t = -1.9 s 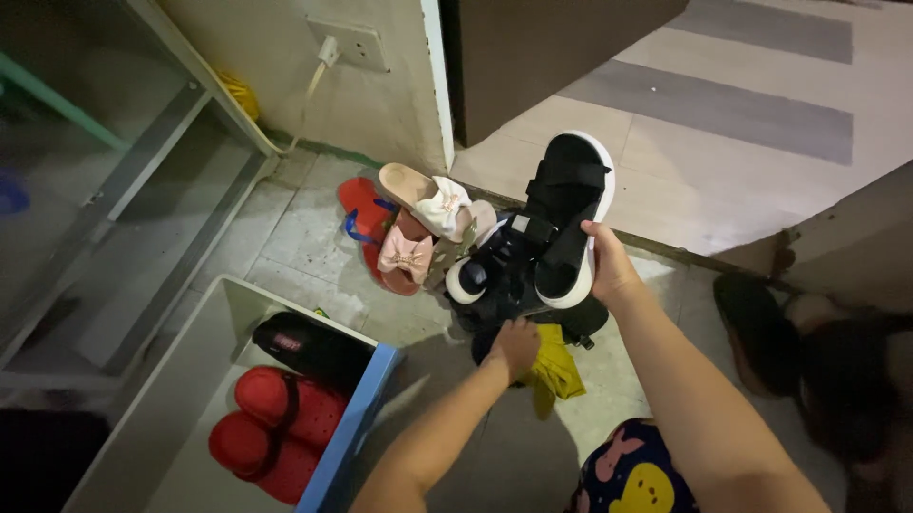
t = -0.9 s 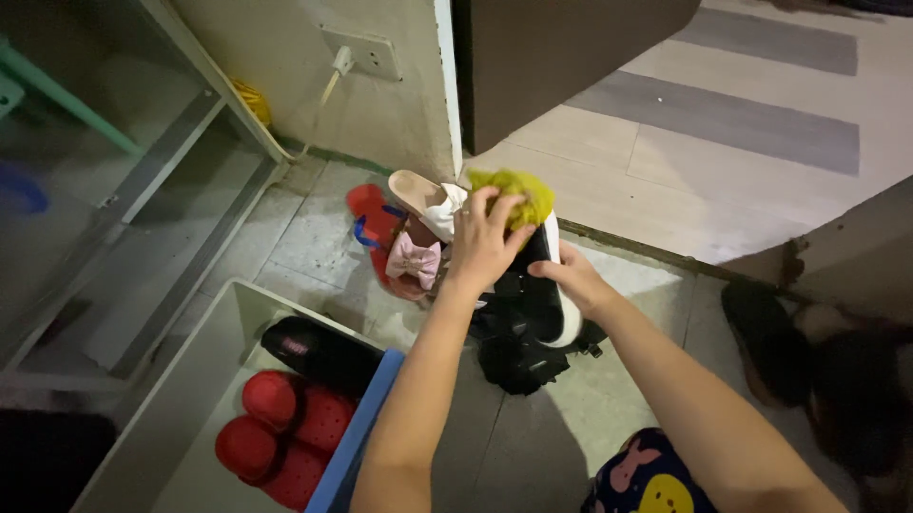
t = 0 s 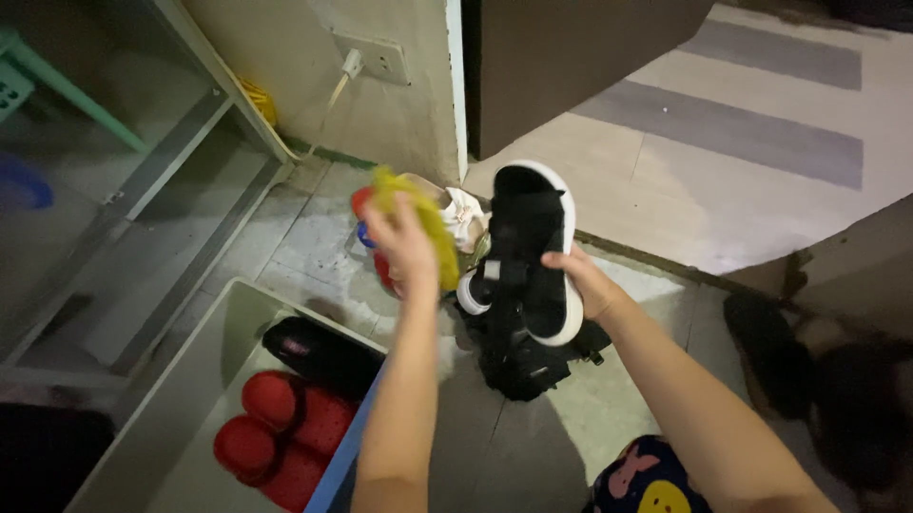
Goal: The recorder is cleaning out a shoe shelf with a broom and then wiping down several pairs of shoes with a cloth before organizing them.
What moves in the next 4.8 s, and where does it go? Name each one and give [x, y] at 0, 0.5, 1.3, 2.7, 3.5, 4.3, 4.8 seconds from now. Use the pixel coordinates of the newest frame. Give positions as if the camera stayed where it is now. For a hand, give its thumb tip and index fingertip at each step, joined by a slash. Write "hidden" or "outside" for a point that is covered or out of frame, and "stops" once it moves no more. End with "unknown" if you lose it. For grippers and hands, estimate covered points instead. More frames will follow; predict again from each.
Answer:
yellow cloth: [424, 228] [522, 216] [563, 276] [534, 316] [476, 298] [383, 319] [226, 360]
black sandal with white sole: [532, 254] [536, 249] [608, 220] [548, 235] [606, 228] [461, 312] [266, 383]
left hand: [398, 193]/[390, 191] [550, 229]/[529, 204] [572, 291]/[560, 288] [550, 257]/[553, 219] [479, 242]/[478, 242] [421, 262]/[409, 238] [268, 321]/[264, 297]
right hand: [542, 263]/[528, 244] [562, 225]/[535, 231] [655, 215]/[608, 193] [578, 223]/[552, 226] [641, 220]/[601, 217] [497, 291]/[475, 293] [522, 286]/[536, 267]

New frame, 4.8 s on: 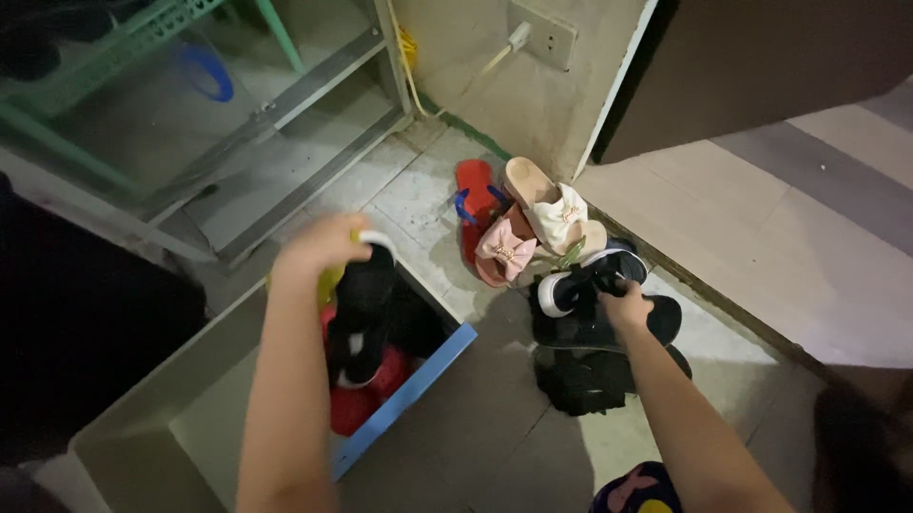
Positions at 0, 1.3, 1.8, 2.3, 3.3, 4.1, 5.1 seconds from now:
yellow cloth: [325, 279] [534, 248] [547, 262] [553, 217] [589, 225] [617, 224] [590, 329]
black sandal with white sole: [591, 279] [602, 249] [626, 279] [621, 285] [665, 267] [664, 269] [736, 251]
left hand: [368, 255]/[369, 232] [554, 183]/[522, 172] [586, 222]/[584, 203] [523, 159]/[527, 156] [567, 202]/[577, 183] [643, 260]/[662, 234] [613, 300]/[646, 280]
right hand: [600, 293]/[621, 278] [630, 263]/[644, 258] [648, 261]/[626, 239] [635, 259]/[593, 269] [705, 241]/[623, 238] [686, 239]/[633, 243] [781, 240]/[717, 212]

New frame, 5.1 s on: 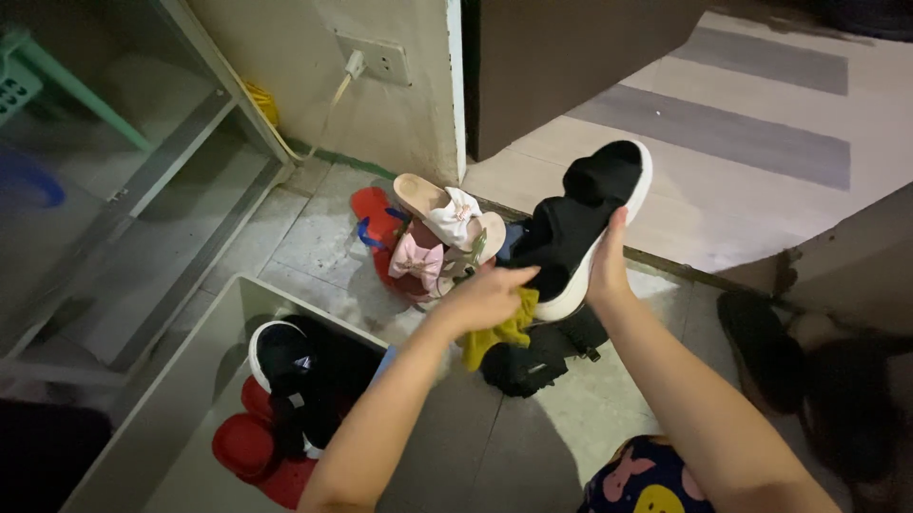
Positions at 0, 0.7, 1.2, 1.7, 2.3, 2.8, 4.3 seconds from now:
yellow cloth: [499, 331] [542, 270] [516, 202] [553, 255] [428, 316] [422, 365] [317, 288]
black sandal with white sole: [582, 231] [576, 219] [537, 242] [589, 224] [547, 253] [408, 335] outside
left hand: [511, 298]/[536, 271] [560, 291]/[556, 273] [559, 269]/[562, 244] [569, 297]/[569, 281] [448, 282]/[437, 280] [428, 289]/[420, 258] outside/[153, 509]
right hand: [628, 207]/[577, 195] [601, 215]/[546, 219] [567, 226]/[525, 233] [621, 210]/[567, 208] [597, 214]/[539, 218] [499, 257]/[458, 279] [324, 290]/[320, 266]

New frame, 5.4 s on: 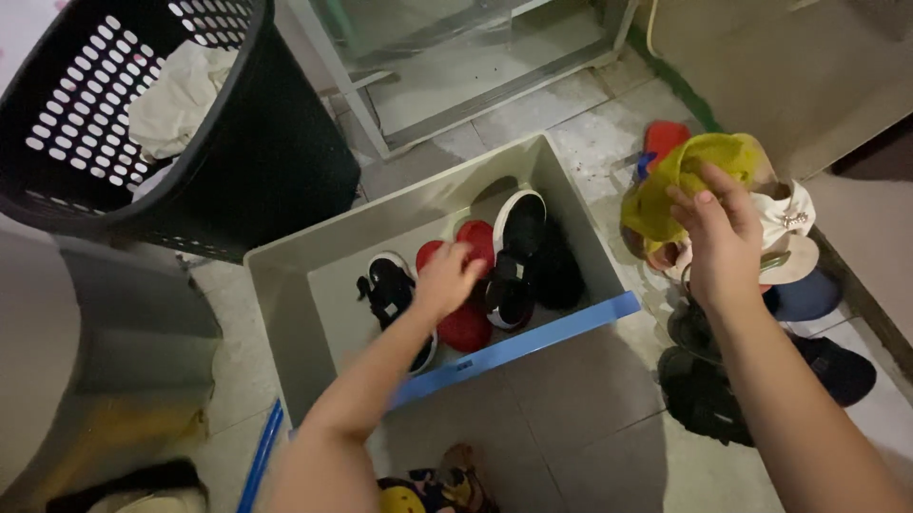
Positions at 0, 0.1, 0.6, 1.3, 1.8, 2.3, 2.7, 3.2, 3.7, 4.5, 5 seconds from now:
yellow cloth: [685, 185] [688, 185] [690, 184] [681, 187] [677, 194] [705, 200] [725, 209] [767, 218] [840, 277] [753, 215] [745, 360]
black sandal with white sole: [515, 259] [515, 259] [391, 282] [359, 321] [355, 322] [349, 321] [457, 262] [494, 261] stops
black sandal with white sole: [395, 306] [395, 306] [395, 306] [395, 306] [395, 306] [404, 305] [524, 242] [556, 244] [542, 239] stops
all-black strappy sandal: [696, 328] [696, 328] [696, 328] [696, 328] [696, 328] [696, 328] [696, 328] [696, 328] [696, 328] [696, 328] [719, 312]
left hand: [480, 263]/[468, 249] [518, 263]/[495, 229] [413, 249]/[414, 240] [370, 304]/[379, 293] [389, 326]/[403, 279] [371, 295]/[379, 275] [479, 238]/[477, 225] [552, 249]/[559, 229] [802, 289]/[821, 261] [758, 177]/[741, 169] [782, 343]/[760, 306]
right hand: [703, 195]/[705, 167] [707, 196]/[706, 167] [717, 193]/[711, 167] [715, 186]/[708, 164] [710, 190]/[704, 170] [734, 196]/[727, 177] [761, 204]/[756, 183] [799, 214]/[792, 194] [889, 284]/[861, 271] outside outside

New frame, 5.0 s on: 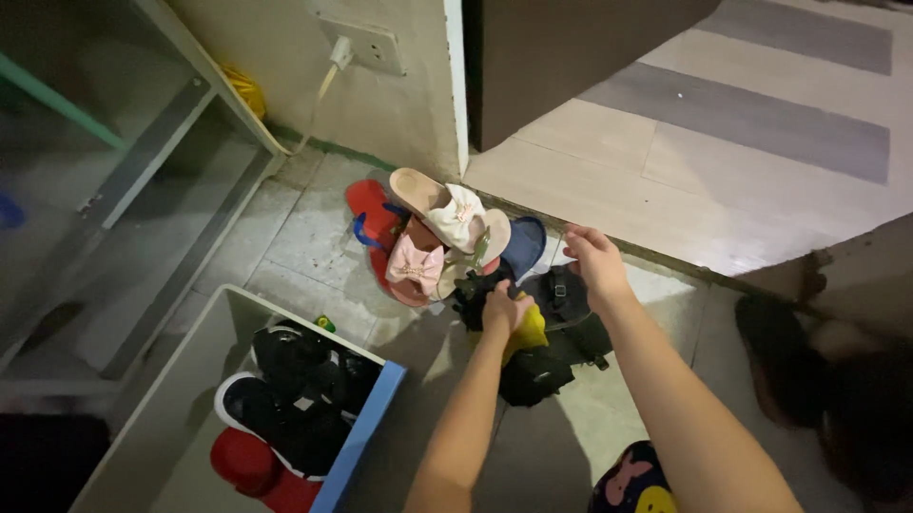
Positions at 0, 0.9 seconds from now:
yellow cloth: [525, 328] [493, 307]
all-black strappy sandal: [496, 296] [500, 272]
left hand: [531, 299]/[504, 280] [474, 265]/[477, 271]
right hand: [571, 235]/[564, 230] [570, 254]/[561, 279]

